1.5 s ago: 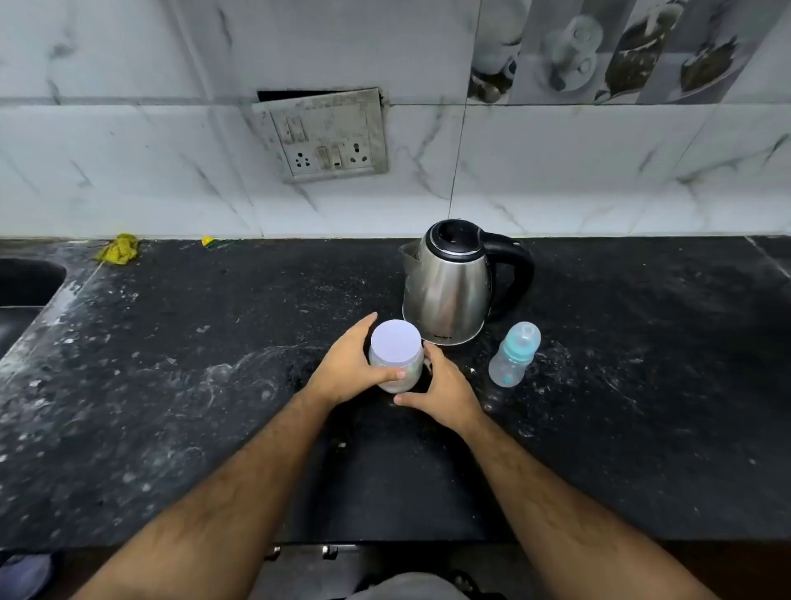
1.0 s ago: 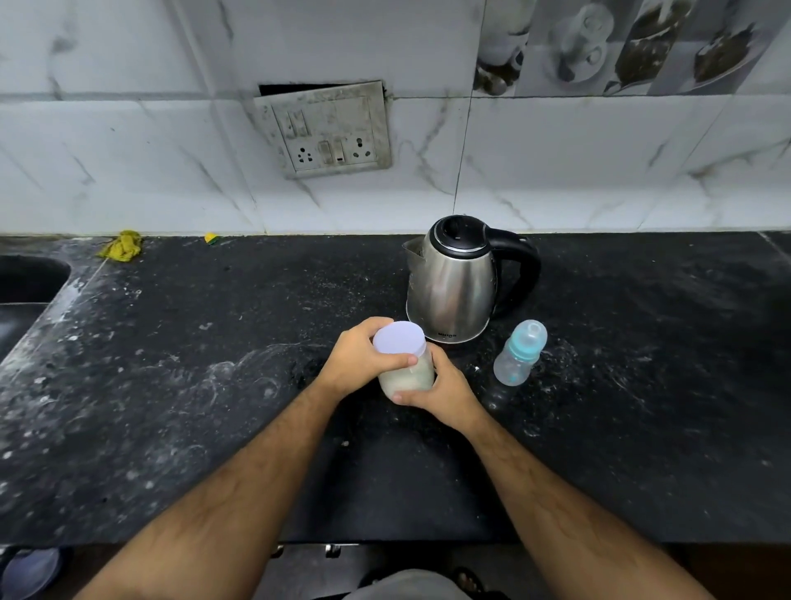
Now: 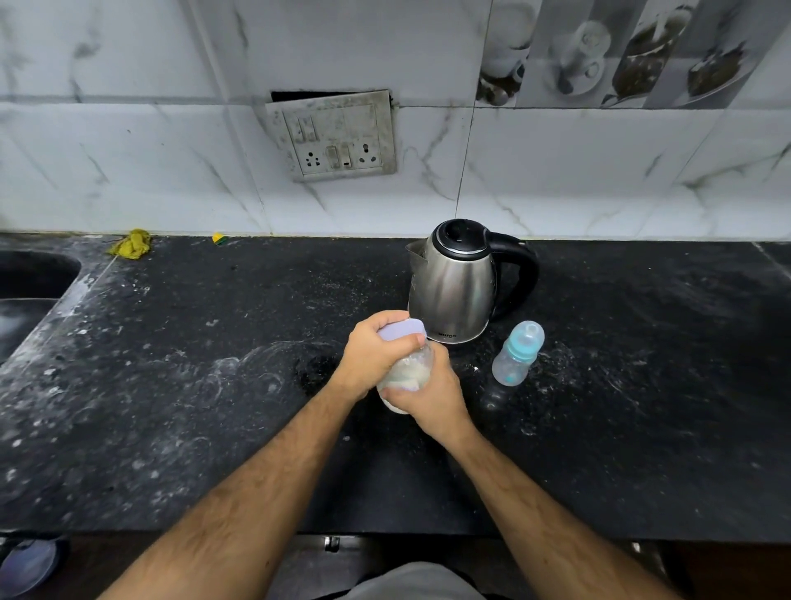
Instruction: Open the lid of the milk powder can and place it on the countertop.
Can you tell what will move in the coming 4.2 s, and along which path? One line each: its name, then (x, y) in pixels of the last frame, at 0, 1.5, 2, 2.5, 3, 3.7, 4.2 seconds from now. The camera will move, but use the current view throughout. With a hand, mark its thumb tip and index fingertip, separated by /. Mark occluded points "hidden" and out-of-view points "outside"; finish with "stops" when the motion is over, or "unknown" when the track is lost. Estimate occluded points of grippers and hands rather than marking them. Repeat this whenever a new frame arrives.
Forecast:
clear milk powder jar: (405, 374) (407, 383) (412, 383) (412, 389) (424, 384) (428, 381) (431, 379)
lavender jar lid: (402, 330) (400, 343) (406, 341) (406, 346) (364, 338) (354, 370) (356, 370)
left hand: (422, 338)/(413, 317) (417, 367)/(394, 310) (413, 364)/(392, 312) (421, 371)/(411, 317) (358, 319)/(370, 325) (348, 363)/(338, 365) (354, 365)/(334, 363)
right hand: (380, 390)/(414, 346) (391, 409)/(415, 356) (396, 408)/(421, 355) (398, 415)/(419, 362) (411, 416)/(435, 366) (415, 410)/(439, 360) (417, 410)/(441, 361)

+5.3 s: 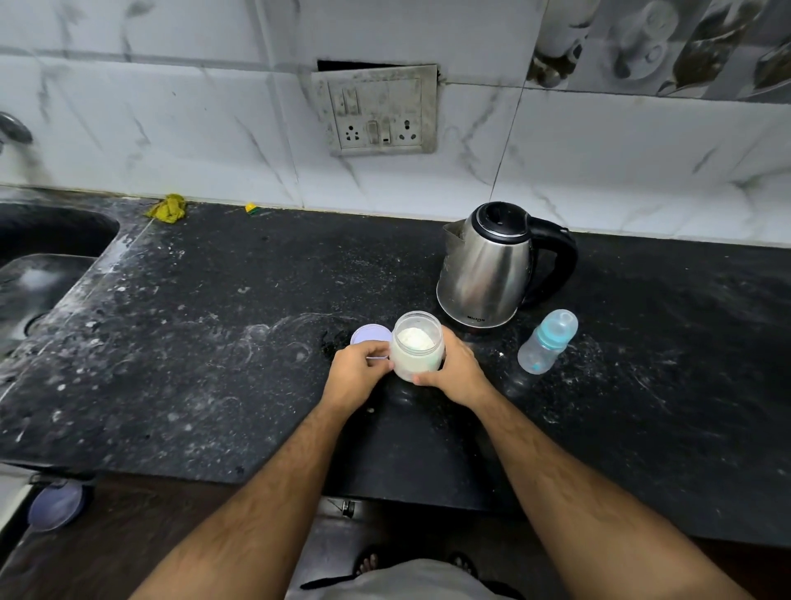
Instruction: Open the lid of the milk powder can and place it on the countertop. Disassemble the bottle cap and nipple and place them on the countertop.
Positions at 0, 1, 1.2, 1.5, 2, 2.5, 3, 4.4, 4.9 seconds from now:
clear baby bottle: (540, 353) (540, 353) (540, 353) (541, 355) (545, 369) (540, 390) (568, 391) (590, 382) (572, 388)
clear bottle cap: (560, 324) (560, 324) (560, 324) (563, 323) (567, 328) (559, 334) (587, 327) (538, 365) (560, 375)
bottle nipple with blue ring: (554, 336) (554, 336) (554, 336) (557, 338) (562, 346) (553, 355) (577, 356) (608, 349) (593, 344)
left hand: (390, 367)/(393, 349) (488, 388)/(484, 368) (520, 356)/(511, 329) (553, 341)/(535, 301) (563, 343)/(558, 318) (552, 344)/(557, 322) (586, 331)/(579, 315) (552, 350)/(534, 325) (588, 350)/(591, 334)
right hand: (412, 381)/(424, 332) (535, 390)/(541, 384) (543, 372)/(564, 355) (532, 364)/(549, 327) (531, 368)/(536, 341) (528, 383)/(525, 366) (551, 384)/(559, 366) (575, 380)/(586, 357) (564, 389)/(553, 363)

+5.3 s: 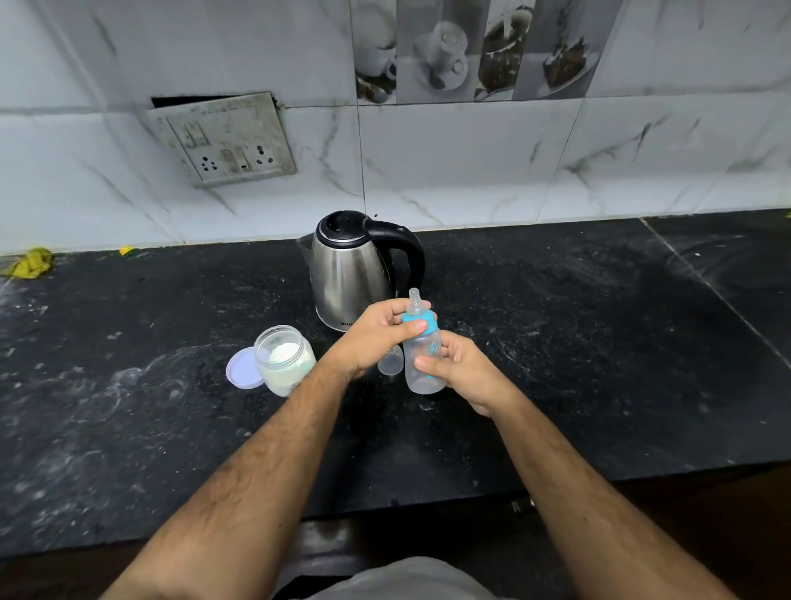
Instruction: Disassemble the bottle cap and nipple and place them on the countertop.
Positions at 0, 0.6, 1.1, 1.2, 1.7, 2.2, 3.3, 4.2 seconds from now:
clear baby bottle: (424, 364) (430, 345) (425, 344) (424, 346) (425, 353) (426, 350) (445, 349) (437, 356)
bottle nipple with blue ring: (419, 320) (419, 309) (415, 303) (411, 306) (411, 312) (411, 308) (375, 323) (361, 368)
left hand: (424, 325)/(430, 306) (427, 312)/(431, 305) (429, 308)/(427, 304) (432, 307)/(421, 301) (402, 320)/(404, 298) (412, 311)/(415, 290) (393, 331)/(381, 305) (371, 384)/(351, 348)
right hand: (415, 360)/(407, 346) (415, 346)/(423, 329) (406, 345)/(419, 327) (403, 347)/(414, 329) (406, 354)/(414, 332) (407, 351)/(413, 332) (428, 357)/(443, 335) (427, 370)/(440, 344)

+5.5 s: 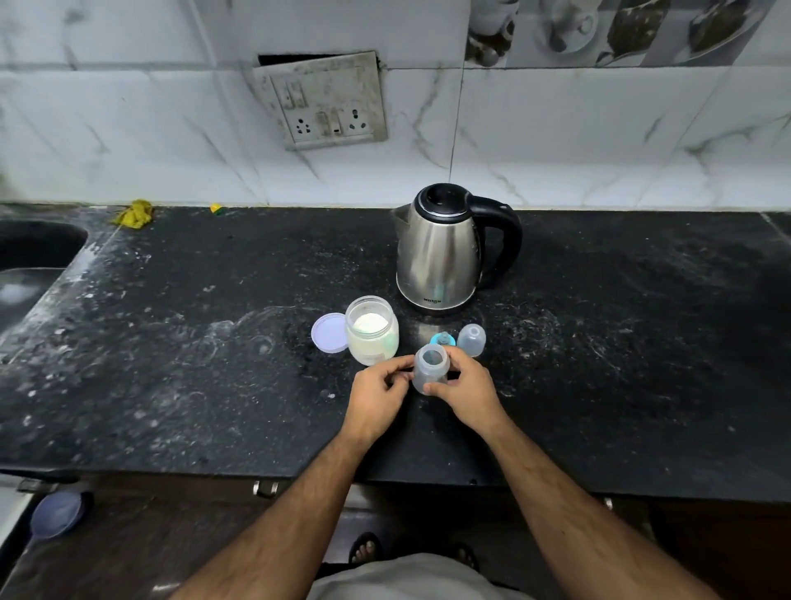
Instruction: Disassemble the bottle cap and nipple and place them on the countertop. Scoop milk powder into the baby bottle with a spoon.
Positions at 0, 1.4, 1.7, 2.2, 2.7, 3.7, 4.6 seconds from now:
clear milk powder jar: (372, 330) (369, 329) (368, 329) (356, 342) (365, 341) stops
clear baby bottle: (430, 369) (412, 373) stops
left hand: (400, 380)/(419, 361) (390, 359)/(345, 309) (384, 353)/(364, 310) (372, 372)/(370, 317) (375, 374)/(376, 314) (377, 371)/(378, 318) (378, 373)/(381, 320)
right hand: (426, 391)/(429, 356) (438, 319)/(436, 322) (396, 308)/(390, 311) (371, 340)/(354, 339) (382, 343)/(386, 336) (381, 327)/(378, 322) (387, 332)/(391, 339)

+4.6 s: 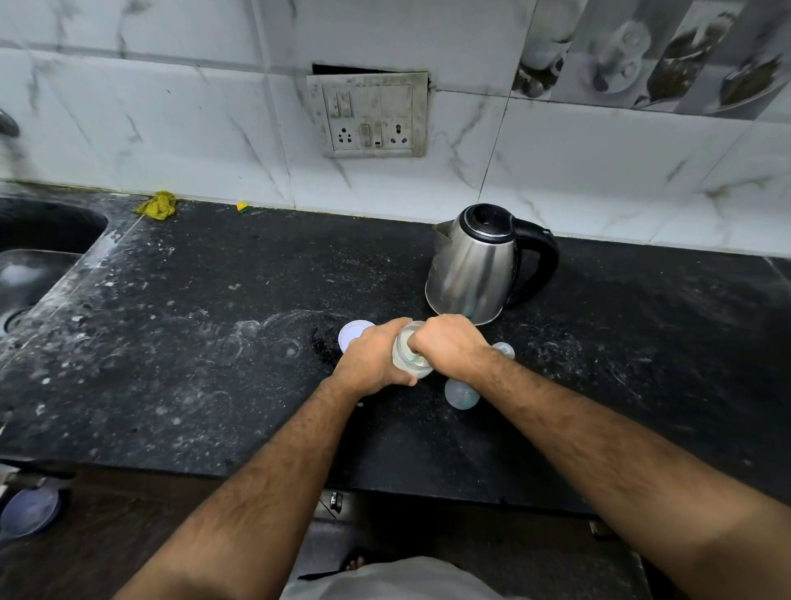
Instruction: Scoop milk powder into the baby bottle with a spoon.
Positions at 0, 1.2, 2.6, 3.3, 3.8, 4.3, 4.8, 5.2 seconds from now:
clear baby bottle: (462, 392) (462, 392) (462, 392) (475, 380) (473, 378) (472, 380) stops
small light-blue scoop: hidden (418, 343) (474, 334) (490, 364) stops
left hand: (415, 385)/(420, 332) (414, 383)/(417, 329) (406, 385)/(377, 351) (490, 404)/(471, 356) (483, 399)/(470, 363) stops
right hand: (425, 344)/(428, 352) (438, 340)/(439, 338) (500, 341)/(500, 341) (515, 377)/(515, 371) (516, 377)/(511, 374) (514, 388)/(507, 385) stops

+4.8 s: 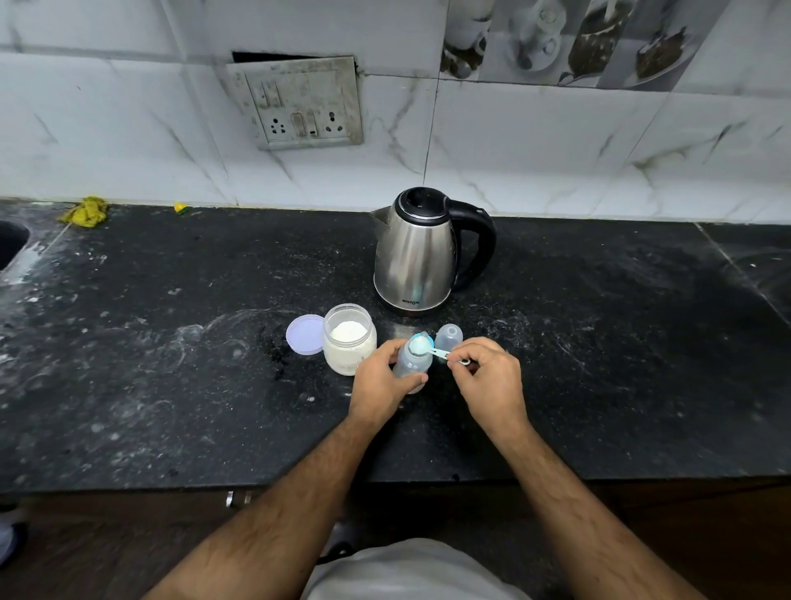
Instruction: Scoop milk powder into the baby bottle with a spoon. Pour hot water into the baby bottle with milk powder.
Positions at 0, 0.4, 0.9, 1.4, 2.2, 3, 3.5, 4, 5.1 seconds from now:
clear milk powder jar: (350, 339) (350, 339) (350, 339) (350, 339) (345, 342) (339, 335) (324, 327) stops
small light-blue scoop: (431, 350) (431, 350) (429, 349) (418, 318) hidden hidden hidden hidden hidden
left hand: (427, 382)/(414, 348) (426, 382)/(415, 349) (425, 383)/(413, 348) (376, 376)/(365, 358) (344, 368)/(315, 337) (330, 358)/(317, 330) (316, 351)/(305, 322) (341, 376)/(331, 361) (429, 377)/(415, 350)
right hand: (456, 364)/(449, 364) (455, 365)/(449, 366) (450, 358)/(446, 356) (443, 326)/(441, 321) (358, 321)/(350, 329) (368, 321)/(357, 321) (356, 316)/(343, 317) (400, 304)/(387, 297) (465, 249)/(478, 237)

